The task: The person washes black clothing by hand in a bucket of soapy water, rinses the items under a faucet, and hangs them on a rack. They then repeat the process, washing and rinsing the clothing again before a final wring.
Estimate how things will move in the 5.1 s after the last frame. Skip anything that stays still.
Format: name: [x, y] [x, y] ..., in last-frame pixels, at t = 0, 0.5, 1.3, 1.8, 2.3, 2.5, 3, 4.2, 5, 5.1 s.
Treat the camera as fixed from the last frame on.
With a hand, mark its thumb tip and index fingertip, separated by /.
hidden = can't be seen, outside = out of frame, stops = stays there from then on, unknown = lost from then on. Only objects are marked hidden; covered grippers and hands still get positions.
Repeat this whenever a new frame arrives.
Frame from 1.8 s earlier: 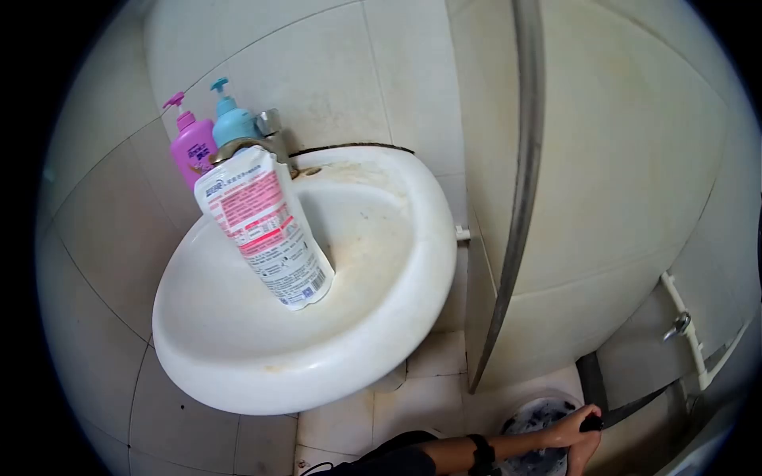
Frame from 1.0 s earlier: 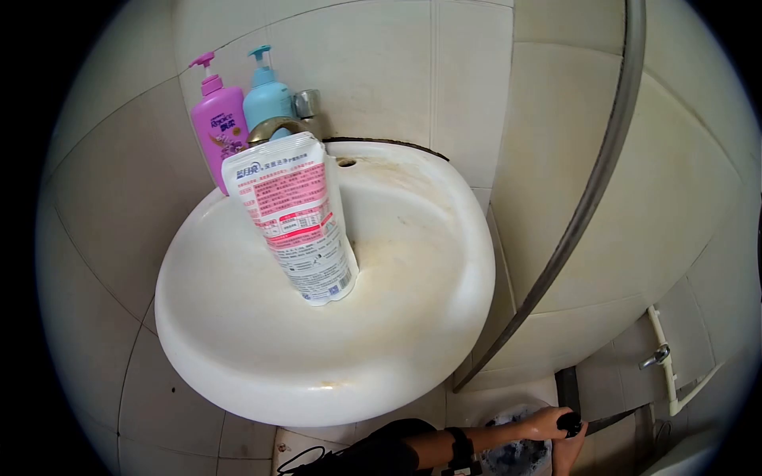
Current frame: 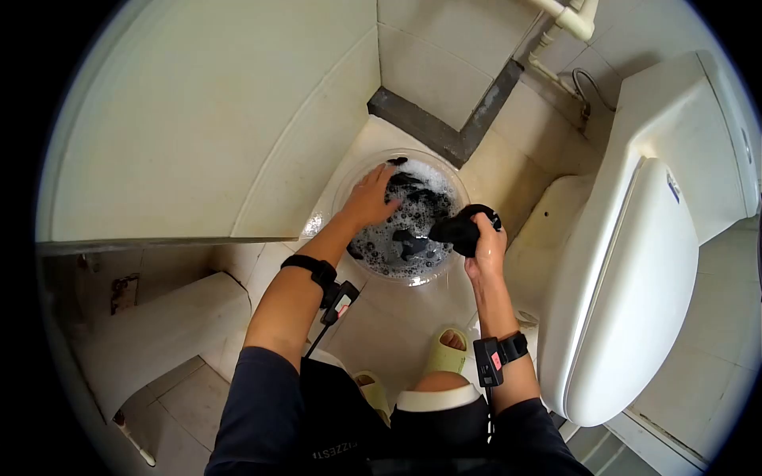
black sock: [466, 228] [483, 241] [474, 245] [475, 244] [471, 243] [478, 245] [481, 245] [488, 247] [469, 238] [469, 239]
black garment: [410, 202] [412, 212] [397, 208] [406, 218] [402, 210] [405, 211] [396, 208] [392, 211] [403, 218] [403, 222]
left hand: [397, 200]/[390, 163] [380, 206]/[390, 186] [406, 259]/[418, 245] [398, 230]/[400, 226] [381, 246]/[397, 229] [378, 230]/[385, 222] [415, 255]/[425, 250] [435, 235]/[445, 230] [386, 246]/[388, 233] [399, 256]/[398, 250]
right hand: [472, 211]/[467, 208] [498, 225]/[494, 223] [494, 228]/[486, 228] [494, 225]/[484, 225] [489, 226]/[480, 227] [497, 229]/[488, 229] [499, 228]/[491, 228] [509, 231]/[496, 230] [489, 220]/[479, 220] [489, 220]/[479, 221]

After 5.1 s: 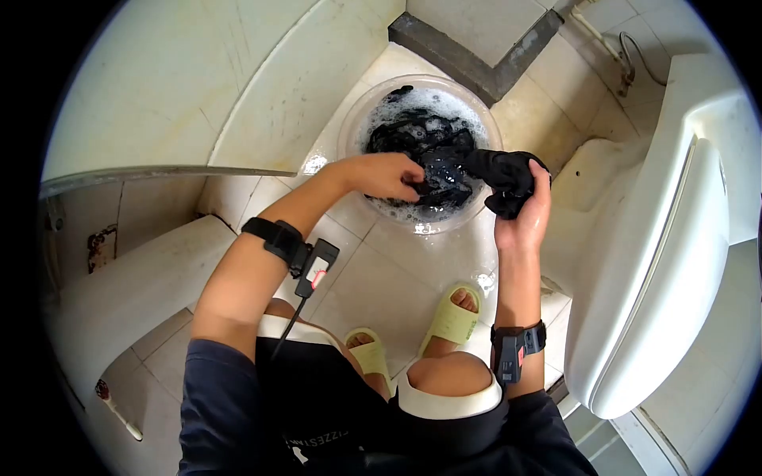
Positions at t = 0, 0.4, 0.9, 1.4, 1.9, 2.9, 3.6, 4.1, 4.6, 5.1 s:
black sock: [507, 178] [513, 181] [514, 182] [517, 177] [530, 178] [537, 171] [488, 113] [430, 140] [427, 131] [495, 19]
black garment: [423, 152] [414, 141] [412, 143] [405, 144] [428, 132] [492, 159] stops
left hand: [415, 193]/[414, 185] [388, 118]/[384, 112] [374, 167]/[362, 148] [425, 120]/[408, 130] [425, 87]/[433, 96] [434, 134]/[428, 133] [491, 20]/[509, 20] [389, 53]/[411, 101] [376, 56]/[395, 93] unknown
right hand: [534, 159]/[521, 158] [542, 164]/[526, 163] [543, 165]/[527, 163] [549, 158]/[535, 154] [564, 163]/[549, 155] [570, 169]/[548, 150] [514, 80]/[473, 103] [455, 112]/[419, 157] [449, 116]/[418, 153] [535, 10]/[507, 13]

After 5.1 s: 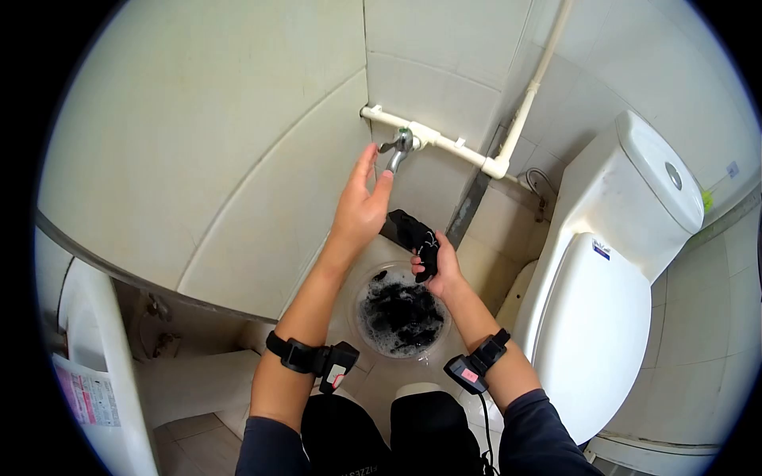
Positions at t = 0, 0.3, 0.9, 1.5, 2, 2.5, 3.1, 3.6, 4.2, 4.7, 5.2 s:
black sock: [417, 242] [412, 218] [395, 235] [389, 240] [384, 253] [392, 268] [416, 260] [401, 292] [394, 303] [393, 294] [388, 293]
left hand: [385, 168]/[376, 146] [399, 164]/[381, 141] [369, 204]/[387, 215] [379, 229]/[378, 227] [379, 242]/[378, 239] [386, 165]/[373, 165] [371, 181]/[364, 170] [402, 246]/[422, 259] [398, 244]/[405, 247] [401, 248]/[403, 257] [386, 257]/[390, 255]
right hand: [436, 227]/[422, 237] [425, 196]/[409, 206] [392, 207]/[386, 219] [391, 229]/[378, 233] [394, 238]/[378, 242] [391, 247]/[387, 249] [423, 235]/[409, 244] [386, 278]/[379, 289] [382, 298]/[386, 301] [382, 309]/[392, 316] [388, 303]/[396, 298]

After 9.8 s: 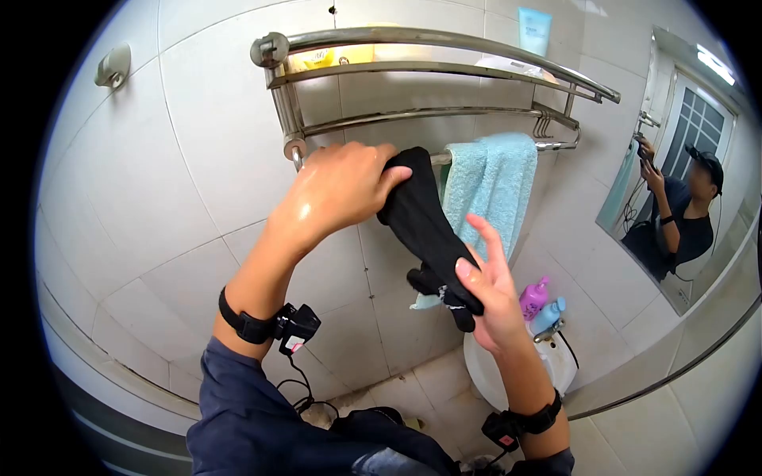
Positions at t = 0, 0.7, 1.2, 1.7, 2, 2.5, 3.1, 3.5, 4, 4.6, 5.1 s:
black sock: [441, 294] [481, 311] [424, 261] [388, 226] [388, 236] [387, 226] [598, 446] hidden hidden hidden hidden
black sock: [425, 220] [412, 200] [412, 200] [412, 200] [412, 200] [412, 200] [412, 200] hidden hidden hidden hidden
left hand: [402, 168]/[374, 169] [461, 314]/[452, 261] [334, 205]/[363, 196] [324, 140]/[342, 123] [386, 174]/[366, 143] [368, 190]/[388, 148] [579, 430]/[606, 406] outside outside [477, 475]/[481, 475] outside
right hand: [457, 262]/[461, 220] [494, 288]/[472, 278] [497, 297]/[482, 284] [426, 312]/[430, 284] [404, 319]/[406, 264] [487, 358]/[496, 322] outside outside outside outside outside

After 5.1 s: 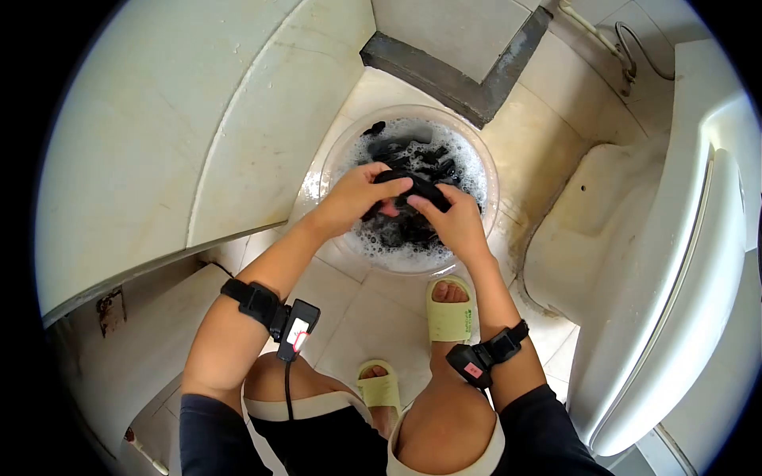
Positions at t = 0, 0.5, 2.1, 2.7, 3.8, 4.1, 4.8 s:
black sock: [411, 190] [425, 221] [435, 186] [416, 209] [423, 230] [418, 206] [411, 173]
left hand: [407, 179]/[400, 187] [424, 179]/[420, 200] [441, 176]/[430, 194] [410, 166]/[415, 185] [427, 176]/[420, 184] [407, 184]/[404, 181] [394, 152]/[397, 164]
right hand: [417, 199]/[423, 192] [425, 177]/[416, 180] [442, 161]/[424, 163] [428, 179]/[422, 185] [436, 171]/[419, 175] [427, 190]/[437, 195] [435, 173]/[431, 186]

